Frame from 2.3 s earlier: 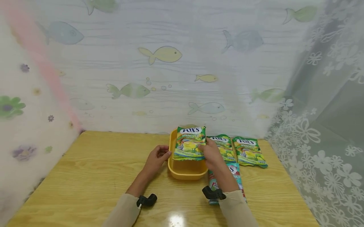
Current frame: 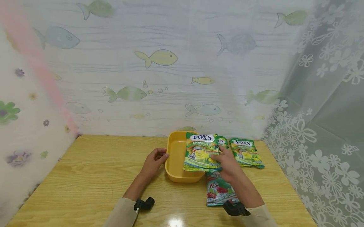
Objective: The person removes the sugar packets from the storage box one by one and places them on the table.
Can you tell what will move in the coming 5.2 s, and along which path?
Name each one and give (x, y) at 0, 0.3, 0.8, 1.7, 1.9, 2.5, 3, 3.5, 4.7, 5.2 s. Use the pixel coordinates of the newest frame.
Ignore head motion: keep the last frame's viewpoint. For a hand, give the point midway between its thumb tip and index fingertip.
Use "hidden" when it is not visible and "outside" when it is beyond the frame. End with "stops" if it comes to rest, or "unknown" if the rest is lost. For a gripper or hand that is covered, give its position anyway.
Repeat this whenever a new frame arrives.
green and yellow Fox's candy packet: (202, 152) (206, 154) (218, 159) (235, 167) (237, 168) (243, 172) (249, 173) hidden (261, 185) (261, 186)
right hand: (214, 150) (220, 152) (231, 156) (243, 155) (246, 155) (250, 157) (252, 159) unknown

